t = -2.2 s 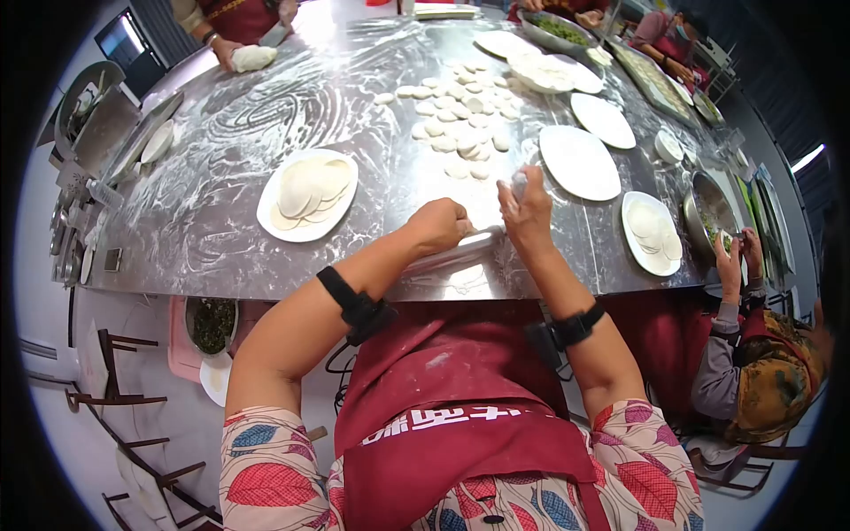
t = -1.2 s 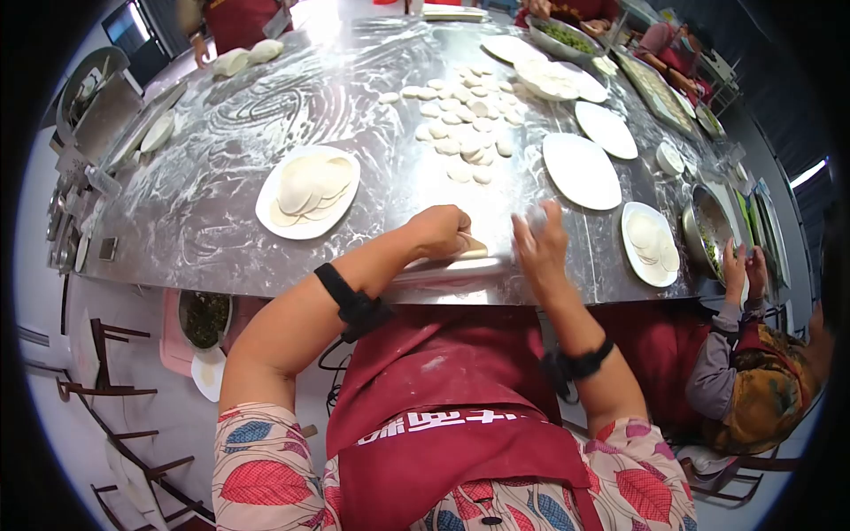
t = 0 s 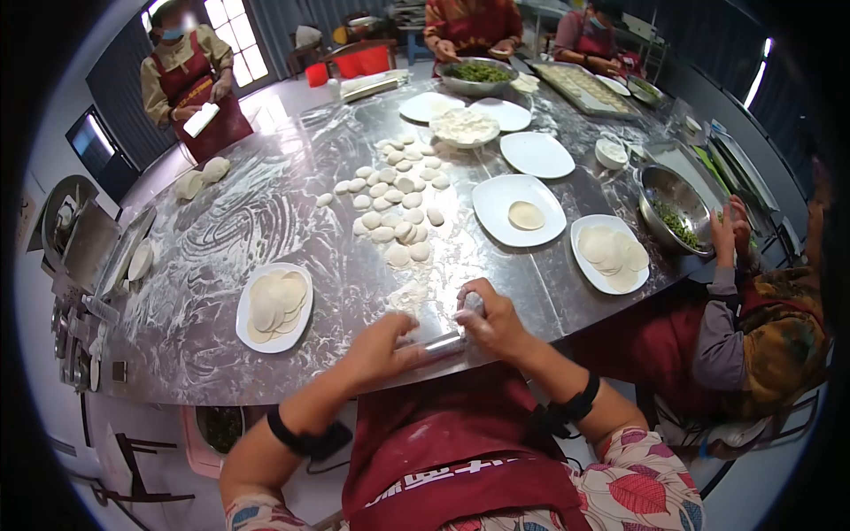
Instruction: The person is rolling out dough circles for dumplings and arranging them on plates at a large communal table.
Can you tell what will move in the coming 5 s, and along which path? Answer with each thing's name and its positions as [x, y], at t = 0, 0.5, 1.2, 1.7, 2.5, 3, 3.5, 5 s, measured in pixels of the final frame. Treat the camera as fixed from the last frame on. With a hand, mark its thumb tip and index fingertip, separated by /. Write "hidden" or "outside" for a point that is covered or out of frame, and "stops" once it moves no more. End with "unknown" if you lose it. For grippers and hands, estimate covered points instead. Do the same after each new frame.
steel rolling pin: [418, 354] [399, 351] [385, 345] [383, 348] [399, 354] [399, 350] [388, 355] [400, 360]
round dough wrapper: hidden hidden hidden hidden hidden hidden [392, 283] [411, 330]
left hand: [420, 349]/[412, 327] [405, 362]/[400, 341] [394, 355]/[395, 335] [394, 357]/[398, 337] [407, 356]/[400, 342] [393, 273]/[380, 260] [393, 291]/[384, 283] [397, 329]/[399, 326]
right hand: [457, 311]/[465, 299] [466, 198]/[473, 190] [407, 162]/[422, 150] [403, 175]/[414, 166] [451, 299]/[441, 288] [449, 305]/[460, 300] [459, 313]/[462, 303] [457, 301]/[462, 280]

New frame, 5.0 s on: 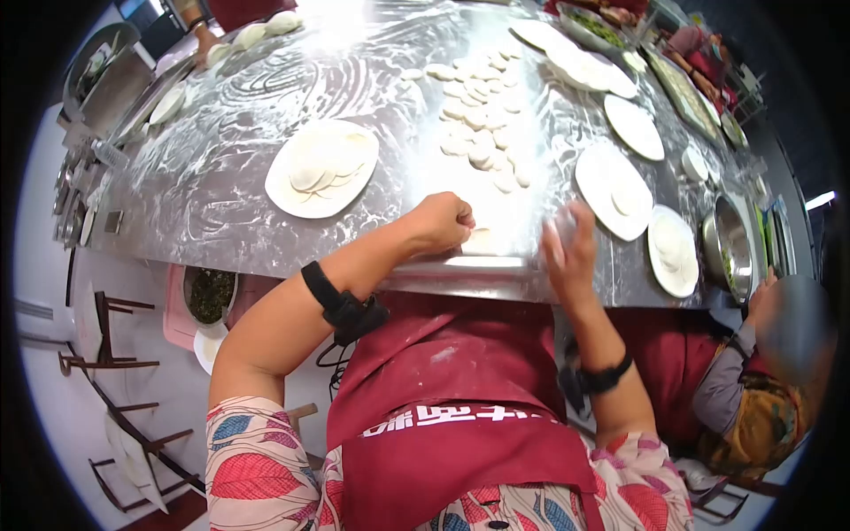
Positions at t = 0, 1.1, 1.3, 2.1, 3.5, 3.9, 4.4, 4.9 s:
steel rolling pin: [465, 267] [466, 257] [466, 271] [468, 280] [525, 252] [489, 260] [468, 266] [465, 274]
round dough wrapper: [477, 239] [490, 230] [482, 240] [482, 243] [613, 179] stops
round dough wrapper: hidden hidden hidden hidden hidden [501, 240] [466, 227] [498, 220]
left hand: [467, 232]/[467, 230] [486, 231]/[480, 226] [477, 237]/[471, 230] [478, 229]/[477, 224] [523, 183]/[528, 171] [507, 238]/[507, 231] [472, 216]/[464, 207] [510, 231]/[498, 234]
right hand: [550, 226]/[567, 208] [543, 206]/[564, 186] [548, 236]/[569, 217] [548, 252]/[572, 230] [556, 250]/[580, 220] [553, 228]/[553, 219] [549, 224]/[555, 221] [547, 227]/[557, 225]

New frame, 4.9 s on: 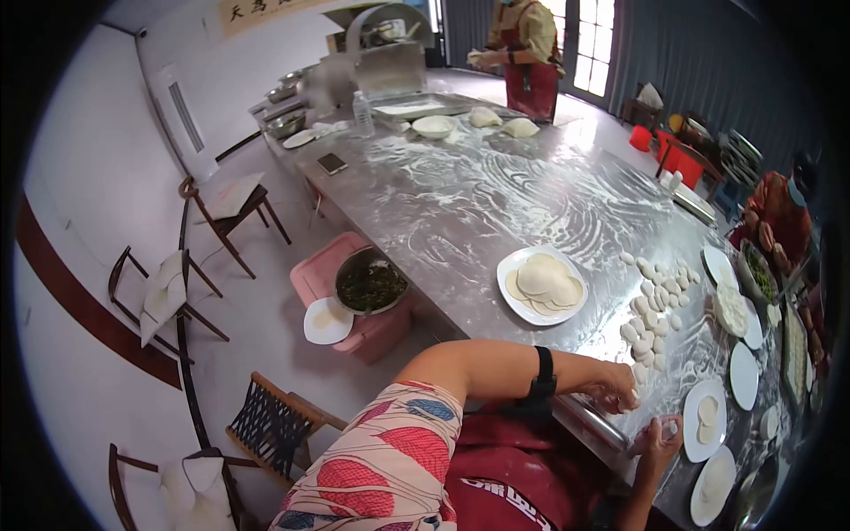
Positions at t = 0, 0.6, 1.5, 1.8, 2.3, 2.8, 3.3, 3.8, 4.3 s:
steel rolling pin: [587, 421] [592, 424] [598, 421] [598, 414] [604, 412] [600, 407] [595, 410] [587, 423] [585, 425]
round dough wrapper: [634, 397] hidden hidden [599, 402] [608, 408] [608, 400] [608, 405] [601, 407] [601, 407]
left hand: [635, 408]/[628, 406] [611, 399]/[616, 394] [608, 400]/[609, 395] [610, 401]/[608, 396] [618, 406]/[618, 401] [617, 396]/[617, 390] [615, 401]/[612, 394] [611, 396]/[609, 389] [608, 399]/[606, 397]
right hand: [656, 418]/[661, 420] [657, 419]/[661, 423] [660, 416]/[670, 410] [662, 402]/[666, 408] [663, 398]/[671, 401] [660, 388]/[673, 389] [656, 410]/[669, 408] [645, 431]/[660, 430] [647, 433]/[660, 434]

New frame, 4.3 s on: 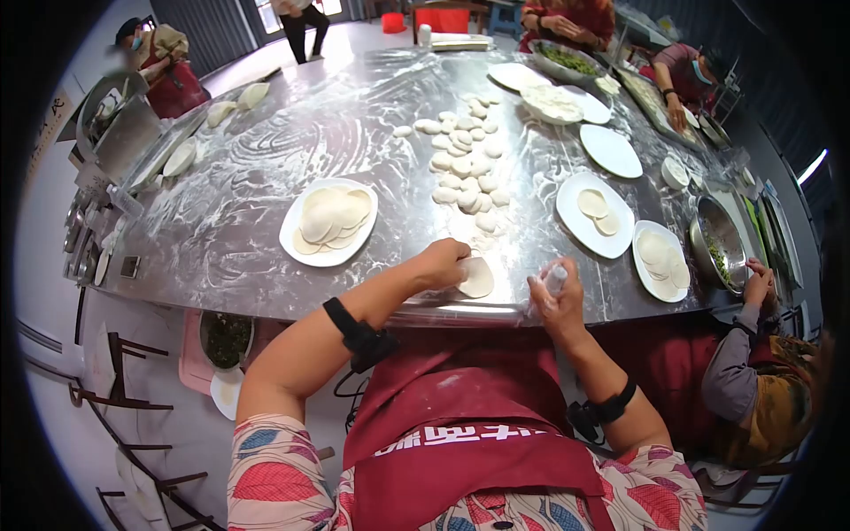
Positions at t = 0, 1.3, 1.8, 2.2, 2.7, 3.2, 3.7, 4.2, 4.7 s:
steel rolling pin: [458, 315] [464, 290] [479, 309] [470, 311] [467, 313] [466, 299] [466, 309] [460, 284] [455, 286]
round dough wrapper: [475, 277] [473, 273] [598, 222] stops
round dough wrapper: hidden hidden hidden hidden [490, 268] [478, 280] [479, 286] [476, 269] [480, 265]
left hand: [467, 272]/[465, 269] [472, 267]/[461, 267] [528, 218]/[534, 203] [488, 227]/[491, 223] [491, 269]/[489, 258] [479, 275]/[478, 268] [467, 280]/[464, 277] [477, 269]/[470, 261] [472, 270]/[469, 263]
right hand: [532, 276]/[548, 266] [523, 242]/[540, 232] [534, 283]/[551, 268] [532, 277]/[550, 267] [531, 277]/[549, 271] [526, 255]/[545, 243] [529, 266]/[549, 255] [518, 231]/[536, 219] [517, 226]/[534, 218]

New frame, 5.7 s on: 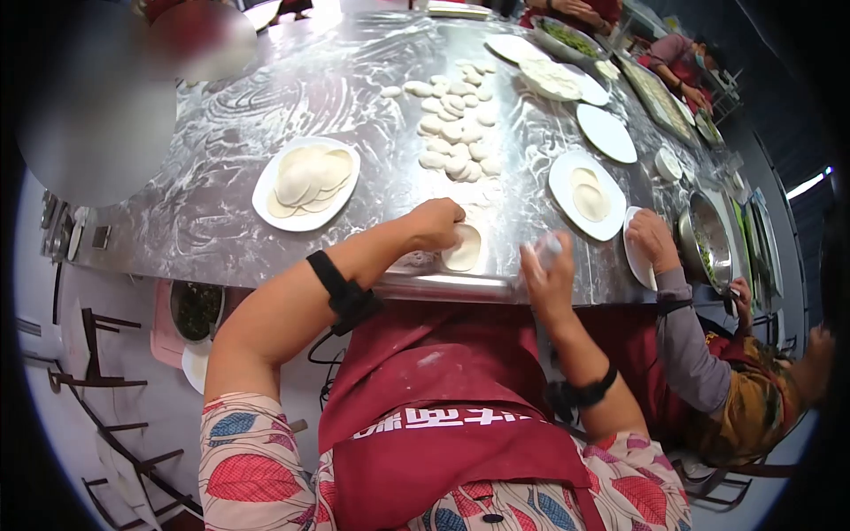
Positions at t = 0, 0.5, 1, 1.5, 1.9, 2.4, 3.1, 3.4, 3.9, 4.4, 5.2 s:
steel rolling pin: [445, 284] [444, 284] [443, 279] [446, 285] [465, 284] [462, 288] [450, 256] [453, 258] [448, 255] [452, 265] [453, 255]
round dough wrapper: [462, 248] [464, 248] [462, 252] [458, 256] [588, 204] stops
round dough wrapper: hidden hidden hidden hidden hidden hidden [453, 236] [464, 241] [462, 240] [465, 249] [467, 237]
left hand: [457, 239]/[454, 232] [458, 235]/[458, 229] [462, 237]/[460, 232] [464, 242]/[460, 237] [535, 165]/[535, 151] [495, 195]/[497, 191] [454, 239]/[451, 232] [462, 241]/[463, 233] [462, 238]/[460, 234] [461, 241]/[460, 235] [467, 235]/[460, 232]
right hand: [523, 249]/[540, 238] [522, 244]/[539, 232] [522, 236]/[541, 225] [523, 250]/[542, 243] [524, 261]/[541, 252] [526, 256]/[543, 247] [513, 197]/[524, 197] [512, 198]/[527, 199] [510, 195]/[527, 190] [518, 221]/[539, 208] [508, 203]/[532, 187]

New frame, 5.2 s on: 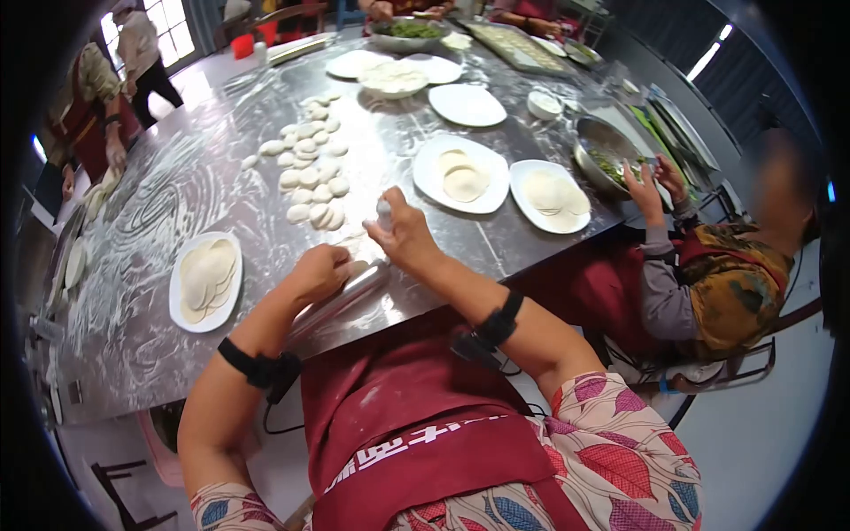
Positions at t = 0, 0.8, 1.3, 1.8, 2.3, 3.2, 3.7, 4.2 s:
steel rolling pin: [339, 297] [333, 296] [334, 296] [334, 295] [331, 303] [352, 320] [345, 331] [345, 323]
round dough wrapper: [356, 269] [355, 266] [356, 267] [357, 269] [347, 278] [447, 175] stops
left hand: [349, 271]/[342, 271] [346, 270]/[343, 267] [347, 269]/[345, 266] [345, 266]/[341, 265] [340, 276]/[336, 282] [350, 200]/[352, 194] [354, 277]/[352, 273] [342, 283]/[340, 279]
right hand: [369, 226]/[384, 200] [363, 217]/[377, 199] [359, 213]/[373, 195] [365, 218]/[379, 199] [370, 224]/[385, 204] [404, 274]/[414, 253] [400, 275]/[413, 264] [390, 246]/[401, 234]

